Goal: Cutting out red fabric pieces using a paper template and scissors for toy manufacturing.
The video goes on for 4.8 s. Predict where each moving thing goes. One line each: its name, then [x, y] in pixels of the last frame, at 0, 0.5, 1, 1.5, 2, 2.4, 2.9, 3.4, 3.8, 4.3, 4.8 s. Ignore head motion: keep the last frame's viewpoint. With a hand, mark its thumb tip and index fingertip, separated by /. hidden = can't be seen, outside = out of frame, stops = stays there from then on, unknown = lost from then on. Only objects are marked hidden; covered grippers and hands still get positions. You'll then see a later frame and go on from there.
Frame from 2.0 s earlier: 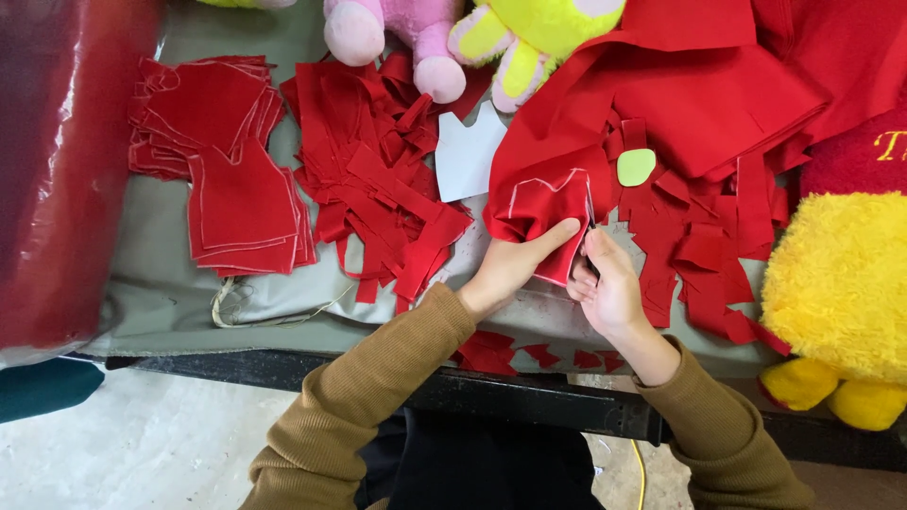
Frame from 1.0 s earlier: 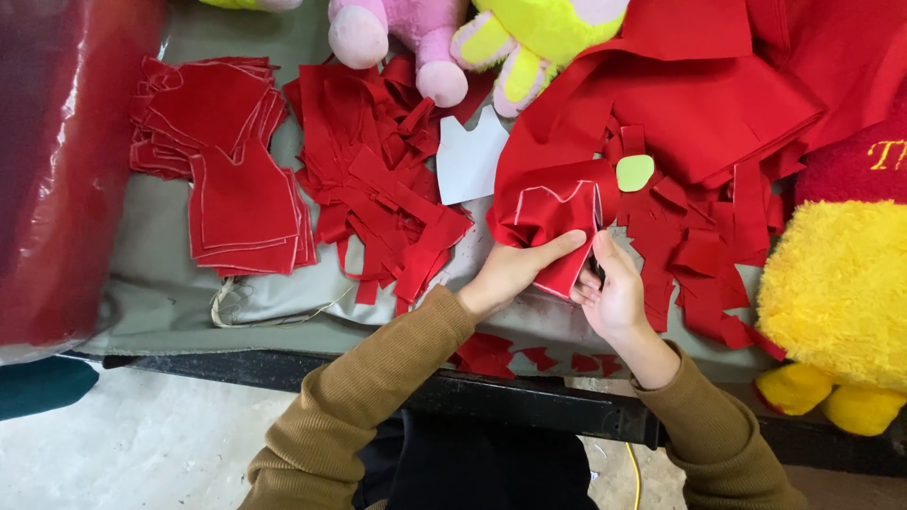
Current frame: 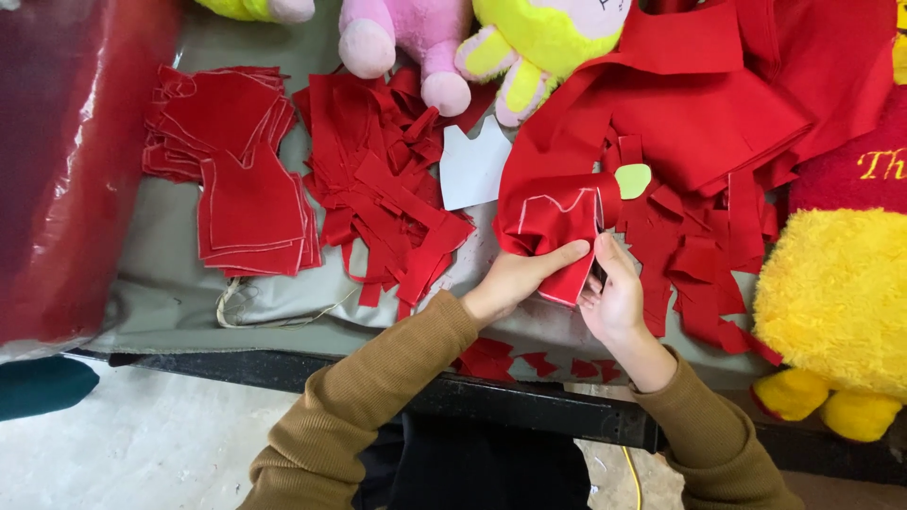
small black-handled scissors: [599, 239] [601, 236] [602, 237] [602, 236] [607, 232] stops
right hand: [606, 235]/[590, 254] [609, 235]/[595, 261] [611, 234]/[595, 261] [612, 235]/[597, 263] [607, 223]/[594, 245] [611, 226]/[599, 254] [612, 231]/[603, 260] [614, 226]/[601, 256] [622, 226]/[606, 266] [613, 231]/[599, 258] [613, 228]/[602, 257]

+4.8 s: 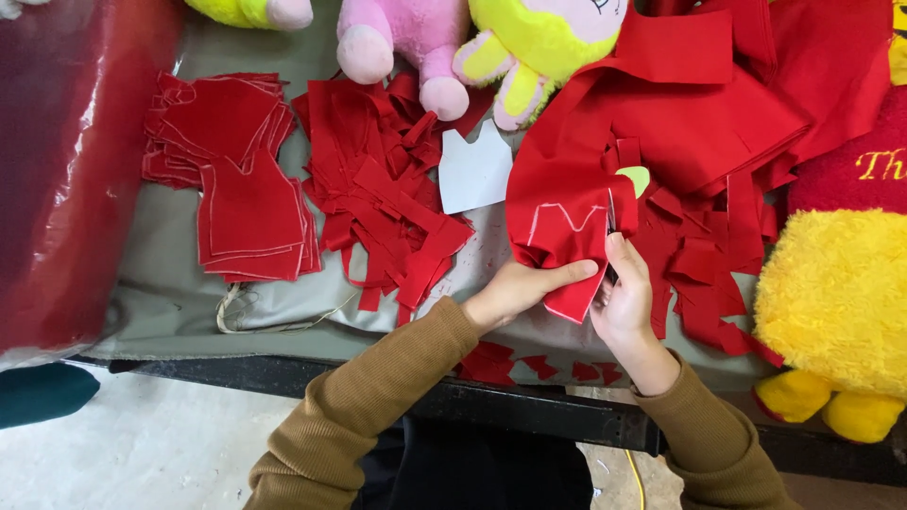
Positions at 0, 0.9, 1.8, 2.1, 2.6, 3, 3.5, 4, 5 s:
small black-handled scissors: [611, 234] [607, 231] [578, 237] [588, 259] [586, 253] [583, 253] stops
red fabric piece with chalk outline: [567, 254] [545, 251] [525, 234] [508, 213] [522, 229] [529, 242] stops
left hand: [602, 265]/[579, 247] [507, 263]/[485, 269] [570, 226]/[531, 187] [549, 216]/[512, 185] [569, 234]/[525, 187] [578, 242]/[529, 198] [579, 246]/[535, 202] [579, 247]/[539, 201] [577, 250]/[542, 206]
right hand: [613, 231]/[602, 260] [609, 239]/[603, 266] [591, 237]/[595, 267] [603, 256]/[592, 291] [598, 252]/[586, 285] stops

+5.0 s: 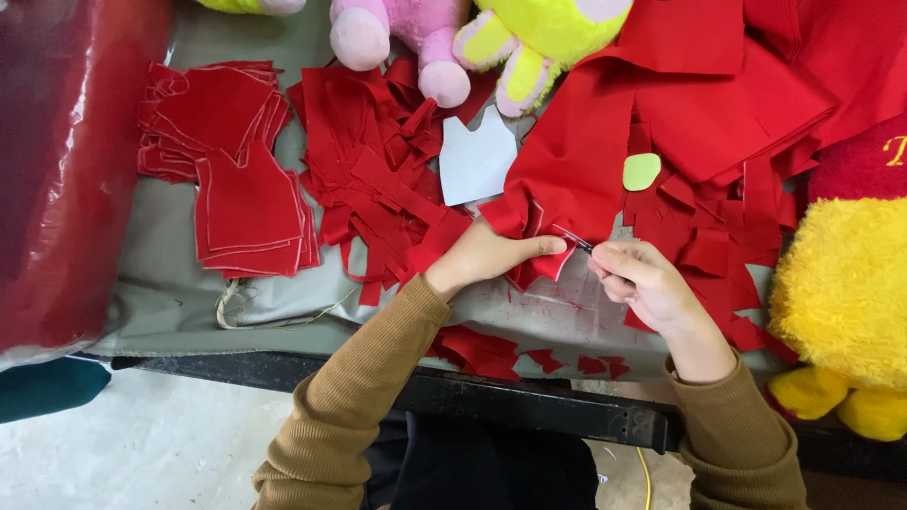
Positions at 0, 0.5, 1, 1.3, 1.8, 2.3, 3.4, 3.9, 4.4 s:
red fabric piece with chalk outline: [531, 241] [531, 240] [536, 248] [536, 248] [536, 248] [533, 247] [539, 255] [541, 259] [542, 262]
left hand: [581, 246]/[544, 198] [581, 246]/[545, 198] [579, 254]/[542, 209] [584, 255]/[547, 208] [586, 255]/[548, 210] [580, 229]/[555, 195] [567, 251]/[534, 218] [590, 255]/[550, 214] [585, 255]/[544, 214]

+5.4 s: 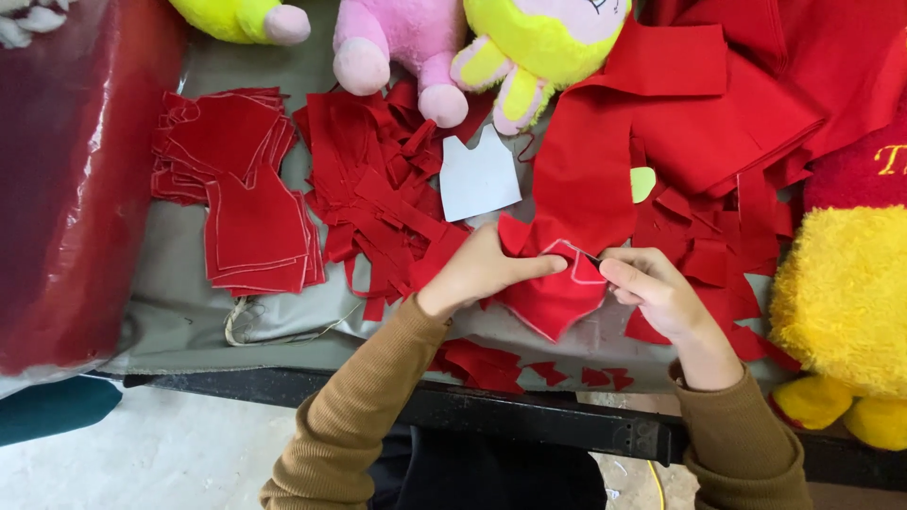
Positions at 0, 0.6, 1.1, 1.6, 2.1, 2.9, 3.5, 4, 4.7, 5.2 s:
small black-handled scissors: [594, 261] [591, 260] [590, 261] [584, 262] [582, 262] [574, 259] [568, 259] [612, 216] [648, 197] [688, 200]
red fabric piece with chalk outline: [550, 280] [549, 283] [551, 284] [552, 287] [553, 288] [557, 293] [555, 302] [550, 270] [562, 236] [512, 167]
left hand: [568, 269]/[549, 241] [572, 270]/[553, 255] [566, 272]/[550, 256] [564, 279]/[548, 270] [567, 281]/[550, 269] [571, 285]/[552, 258] [574, 296]/[565, 267] [573, 257]/[554, 238] [527, 206]/[539, 208] [506, 174]/[506, 187]
right hand: [606, 263]/[611, 293] [601, 263]/[608, 293] [602, 267]/[609, 293] [592, 266]/[599, 294] [590, 266]/[601, 295] [585, 264]/[581, 287] [571, 264]/[568, 287] [615, 207]/[599, 242] [603, 218]/[632, 219] [665, 207]/[660, 220]

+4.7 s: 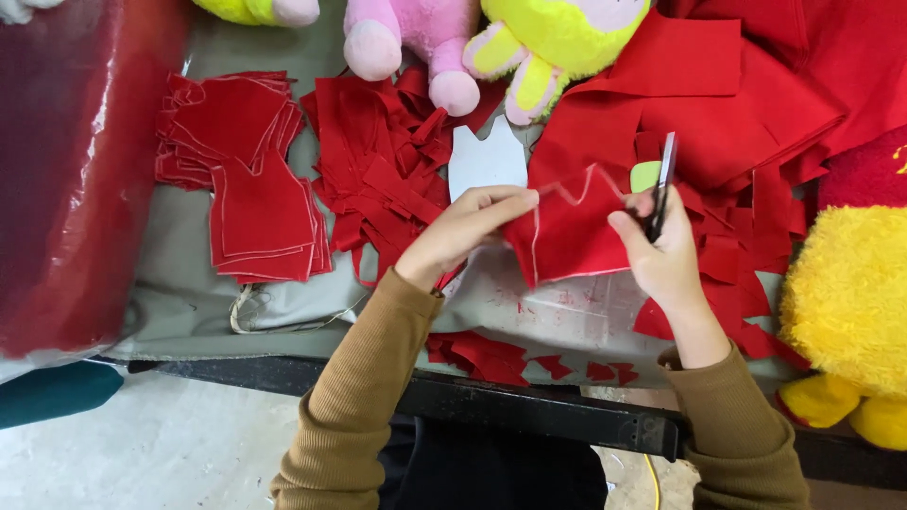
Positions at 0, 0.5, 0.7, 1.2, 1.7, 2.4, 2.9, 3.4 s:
small black-handled scissors: [662, 191] [705, 195] [596, 233] [554, 249] [584, 248] [567, 246] stops
red fabric piece with chalk outline: [574, 229] [525, 158] [512, 170] [513, 169] [532, 184] [509, 169] [503, 179] [507, 179]
left hand: [542, 197]/[553, 200] [519, 165]/[518, 178] [513, 172]/[517, 173] [535, 173]/[519, 172] [530, 177]/[520, 190] [548, 205]/[520, 181] [556, 201]/[524, 177] [550, 212]/[534, 192]
right hand: [615, 211]/[645, 213] [681, 201]/[675, 215] [600, 235]/[581, 251] [560, 262]/[538, 265] [585, 251]/[572, 268] [565, 262]/[556, 256] [565, 257]/[558, 254] [562, 264]/[554, 246]

